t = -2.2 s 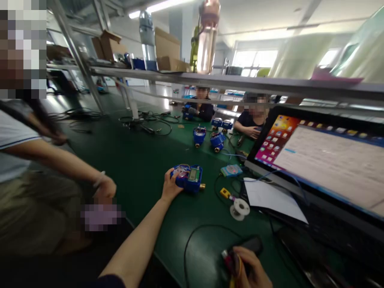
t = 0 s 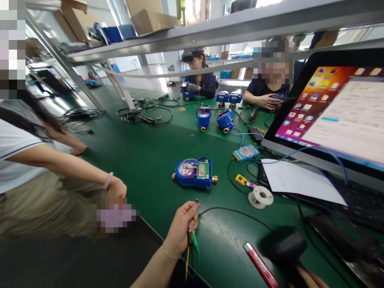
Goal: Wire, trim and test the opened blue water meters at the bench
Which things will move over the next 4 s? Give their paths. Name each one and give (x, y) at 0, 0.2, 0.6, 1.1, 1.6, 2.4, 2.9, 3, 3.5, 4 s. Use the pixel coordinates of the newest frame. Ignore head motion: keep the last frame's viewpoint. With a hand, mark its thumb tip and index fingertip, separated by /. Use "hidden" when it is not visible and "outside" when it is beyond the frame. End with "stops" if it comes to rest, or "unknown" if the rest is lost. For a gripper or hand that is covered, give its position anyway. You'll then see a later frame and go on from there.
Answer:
test lead with yellow and green clips: (192, 238) (192, 238) (195, 245) (209, 253) (217, 252) (227, 254) (226, 254) (226, 254) (227, 246) (228, 243)
slim red lighter: (260, 265) (260, 265) (252, 255) (241, 232) (247, 229) (247, 241) (246, 241) (245, 242) (260, 219) (238, 218)
left hand: (199, 205)/(199, 208) (203, 205)/(204, 208) (207, 211)/(209, 214) (225, 221)/(224, 227) (229, 223)/(227, 233) (237, 227)/(232, 238) (236, 227)/(232, 237) (236, 227)/(231, 237) (232, 220)/(234, 223) (194, 184)/(188, 172)

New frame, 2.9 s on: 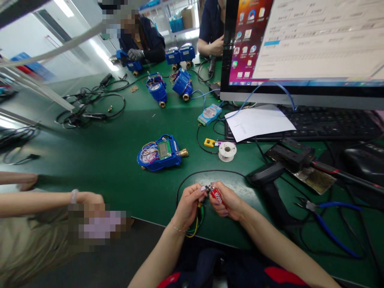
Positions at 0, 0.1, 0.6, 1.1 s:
test lead with yellow and green clips: (199, 213) (199, 214) (201, 206) (202, 203)
slim red lighter: (217, 194) (217, 195) (228, 171) (207, 180)
left hand: (204, 188)/(203, 198) (204, 188)/(203, 198) (202, 184)/(206, 184) (156, 167)/(144, 159)
right hand: (212, 184)/(217, 201) (212, 183)/(217, 201) (224, 174)/(221, 171) (218, 189)/(214, 185)

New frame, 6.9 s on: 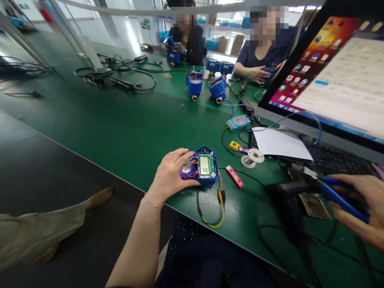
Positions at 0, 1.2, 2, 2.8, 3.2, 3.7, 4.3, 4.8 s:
opened blue water meter: (199, 167) (199, 161) stops
blue-handled cutting pliers: (339, 194) (230, 159) (228, 159) (231, 161) (231, 161) (228, 161) (230, 161) (234, 159)
left hand: (200, 185)/(194, 155) (203, 169)/(197, 146) stops
right hand: (328, 205)/(325, 183) (244, 160)/(230, 151) (241, 154)/(229, 149) (234, 165)/(227, 154) (237, 163)/(227, 153) (236, 160)/(226, 152) (240, 159)/(229, 154) (235, 162)/(228, 157)

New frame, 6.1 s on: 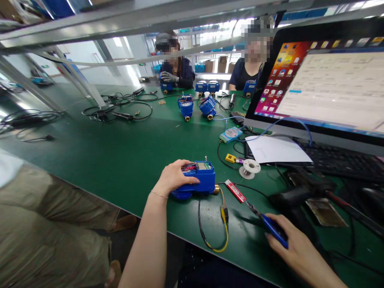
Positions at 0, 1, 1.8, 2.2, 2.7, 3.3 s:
opened blue water meter: (195, 178) (189, 195) (188, 198) (187, 198) (187, 198) (190, 198)
blue-handled cutting pliers: (269, 225) (228, 206) (225, 194) (226, 197) (225, 195) (243, 182)
left hand: (199, 181)/(192, 164) (200, 210)/(188, 182) (199, 210)/(188, 185) stops
right hand: (269, 232)/(262, 219) (233, 205)/(226, 189) (238, 191)/(230, 191) (233, 199)/(223, 185) (240, 193)/(228, 192) (247, 194)/(235, 177)

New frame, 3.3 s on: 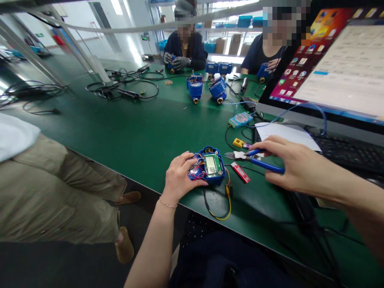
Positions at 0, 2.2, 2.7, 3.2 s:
opened blue water meter: (206, 166) (184, 113) (193, 94) (190, 97)
blue-handled cutting pliers: (255, 159) hidden hidden (268, 205)
left hand: (209, 185)/(198, 162) (192, 115)/(181, 109) (203, 101)/(194, 92) (209, 134)/(203, 131)

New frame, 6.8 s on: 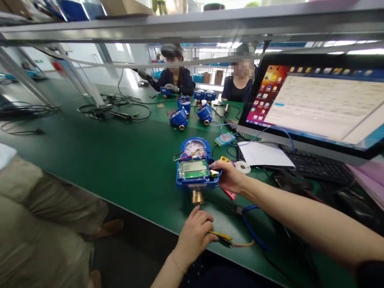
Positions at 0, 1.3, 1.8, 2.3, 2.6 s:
test lead with yellow and green clips: (221, 238) (190, 227) (205, 237) (216, 269) (221, 272)
opened blue water meter: (196, 166) (193, 187) stops
left hand: (219, 238)/(213, 234) (189, 229)/(205, 229) (207, 234)/(223, 251) (203, 231)/(214, 237) (206, 239)/(209, 222)
right hand: (201, 168)/(196, 170) (202, 179)/(200, 182) (216, 205)/(206, 187) (237, 268)/(213, 252) (223, 257)/(209, 248)

